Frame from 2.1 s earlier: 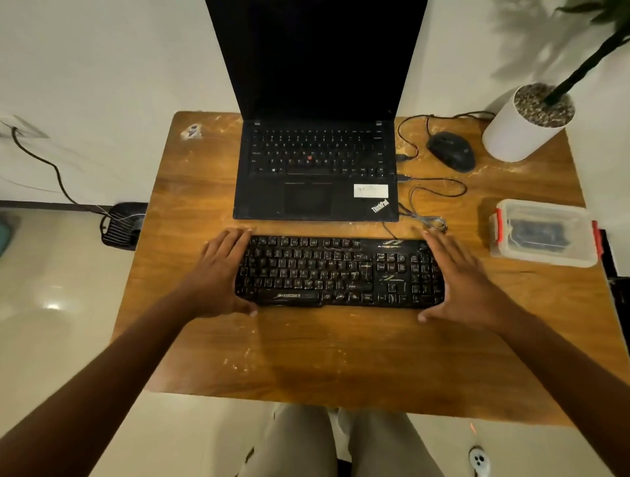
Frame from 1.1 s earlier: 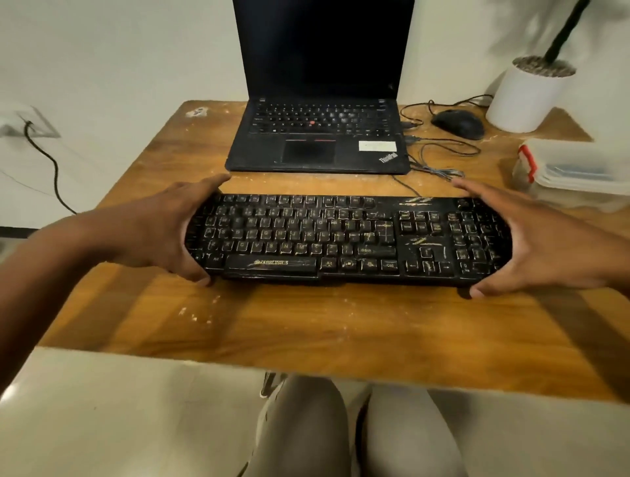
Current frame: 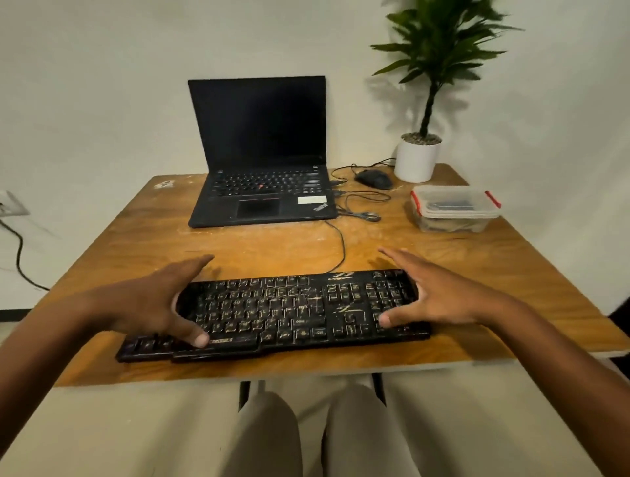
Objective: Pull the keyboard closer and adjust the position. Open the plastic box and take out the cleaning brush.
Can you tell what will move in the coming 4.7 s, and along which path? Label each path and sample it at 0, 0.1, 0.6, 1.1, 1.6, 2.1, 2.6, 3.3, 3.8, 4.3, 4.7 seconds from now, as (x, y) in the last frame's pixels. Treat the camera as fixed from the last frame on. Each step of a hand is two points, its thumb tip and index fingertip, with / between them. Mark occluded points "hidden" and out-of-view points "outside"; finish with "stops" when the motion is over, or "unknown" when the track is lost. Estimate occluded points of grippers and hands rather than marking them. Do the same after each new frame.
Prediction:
black external keyboard: (285, 313) (300, 324) stops
clear plastic box with red latches: (453, 213) (453, 213) (453, 213) (453, 214) (484, 228) (489, 229) (493, 227) (507, 225) (516, 222) (546, 220) (546, 220)
clear plastic lid: (455, 202) (455, 202) (455, 202) (453, 202) (481, 216) (483, 219) (482, 219) (490, 219) (493, 215) (524, 228) (538, 262)
left hand: (206, 345)/(218, 251) (255, 309)/(254, 230) (413, 197)/(395, 186) (420, 199)/(408, 199) (448, 211)/(434, 212) (448, 216)/(434, 217) (443, 210)/(423, 201) (484, 246)/(462, 214) (494, 237)/(464, 183) (526, 255)/(495, 194) (545, 294)/(515, 222)
right hand: (381, 324)/(376, 242) (386, 297)/(388, 226) (450, 204)/(462, 172) (482, 197)/(483, 195) (513, 209)/(513, 204) (513, 214)/(511, 208) (513, 215)/(514, 208) (516, 221)/(515, 222) (522, 205)/(520, 208) (551, 214)/(548, 220) (563, 250)/(561, 255)

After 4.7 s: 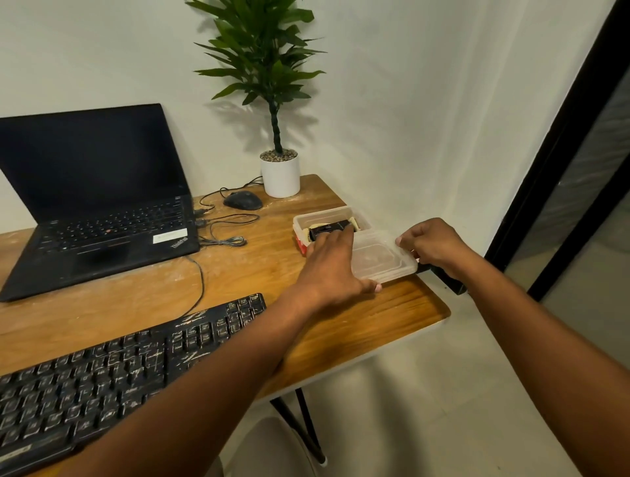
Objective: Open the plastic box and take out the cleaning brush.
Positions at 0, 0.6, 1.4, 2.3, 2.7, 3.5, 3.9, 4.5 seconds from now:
clear plastic lid: (374, 258) (370, 270) (362, 274) stops
black cleaning brush: (332, 228) (332, 228) (329, 231) (313, 209) (249, 218) (140, 244) (84, 263) (33, 286)
left hand: (382, 286)/(352, 225) (376, 297)/(349, 249) (320, 243)/(298, 204) (277, 206)/(266, 190) (225, 213)/(233, 221) (130, 264)/(141, 266) (80, 283)/(86, 282) outside/(16, 296)
right hand: (398, 240)/(398, 245) (393, 251)/(395, 254) (332, 226)/(333, 208) (324, 221)/(311, 197) (268, 234)/(241, 196) (151, 257)/(150, 233) (93, 264)/(87, 254) (36, 305)/(46, 271)

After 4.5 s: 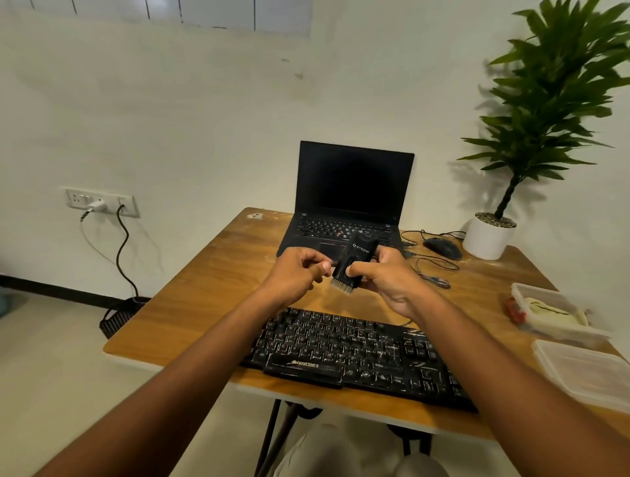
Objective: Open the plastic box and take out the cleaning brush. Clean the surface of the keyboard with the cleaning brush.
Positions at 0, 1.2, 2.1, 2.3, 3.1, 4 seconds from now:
black cleaning brush: (354, 262) (268, 274) (266, 279) (279, 282) (279, 272) (290, 284)
left hand: (325, 263)/(331, 262) (241, 369)/(252, 295) (246, 369)/(254, 282) (244, 371)/(254, 285) stops
right hand: (345, 274)/(351, 254) (260, 290)/(265, 262) (261, 295)/(261, 269) (275, 303)/(270, 279) (273, 292)/(272, 263) (288, 304)/(284, 284)

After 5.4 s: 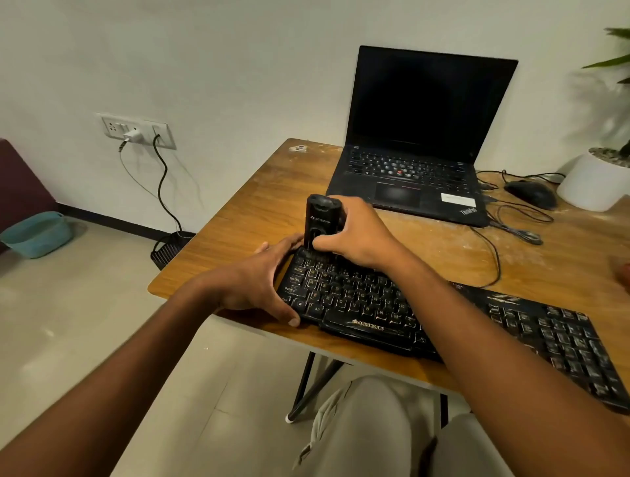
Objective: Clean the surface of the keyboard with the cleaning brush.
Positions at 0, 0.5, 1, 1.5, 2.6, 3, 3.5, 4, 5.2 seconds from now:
black cleaning brush: (323, 225) (324, 231) (324, 226) (322, 224) (349, 220) (348, 219) (329, 219) (336, 238) (340, 227)
right hand: (315, 245)/(318, 220) (318, 250)/(318, 226) (317, 247)/(318, 224) (317, 247)/(316, 222) (340, 241)/(339, 216) (337, 240)/(339, 215) (317, 242)/(320, 214) (331, 263)/(326, 236) (333, 251)/(332, 226)

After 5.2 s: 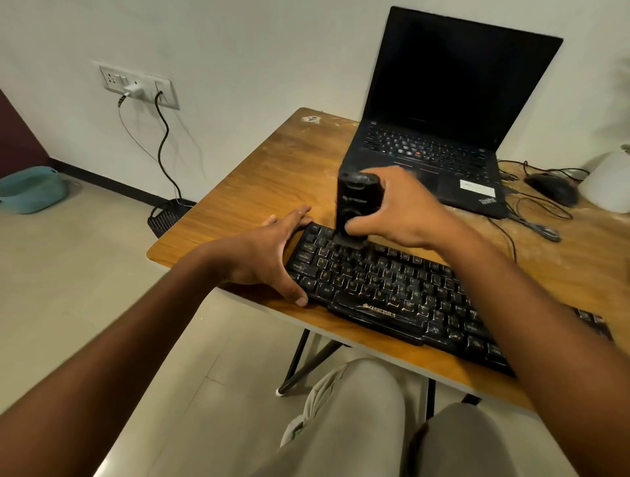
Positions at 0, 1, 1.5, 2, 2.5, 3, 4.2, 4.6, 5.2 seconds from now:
black cleaning brush: (357, 205) (355, 214) (331, 210) (338, 205) (345, 207) (358, 218) (332, 207) (360, 227) (366, 221)
right hand: (348, 230)/(349, 203) (348, 239)/(341, 220) (324, 232)/(313, 210) (329, 229)/(321, 205) (334, 231)/(327, 205) (345, 239)/(336, 215) (322, 231)/(314, 208) (354, 251)/(349, 231) (357, 243)/(353, 222)

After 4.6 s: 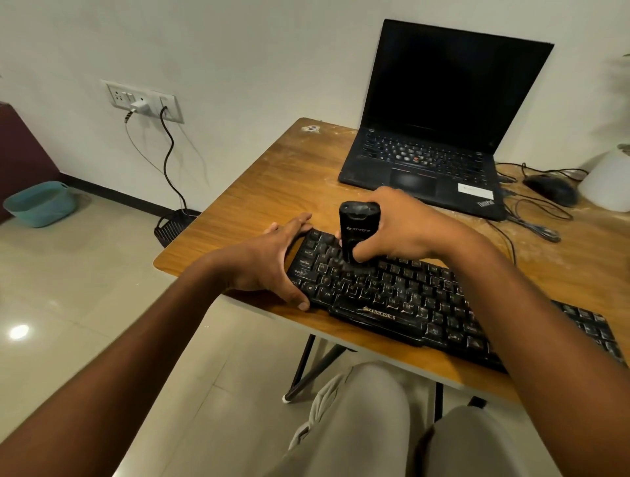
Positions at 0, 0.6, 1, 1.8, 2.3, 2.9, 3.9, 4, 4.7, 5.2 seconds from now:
black cleaning brush: (358, 232) (364, 226) (363, 228) (358, 212) (369, 211) (331, 217) (363, 231) (344, 225) (361, 244) (351, 239)
right hand: (352, 255)/(347, 236) (356, 247)/(351, 227) (358, 255)/(355, 234) (349, 237)/(345, 212) (360, 234)/(356, 209) (322, 241)/(316, 218) (353, 255)/(351, 230) (333, 251)/(330, 223) (353, 268)/(344, 242) (341, 265)/(334, 238)

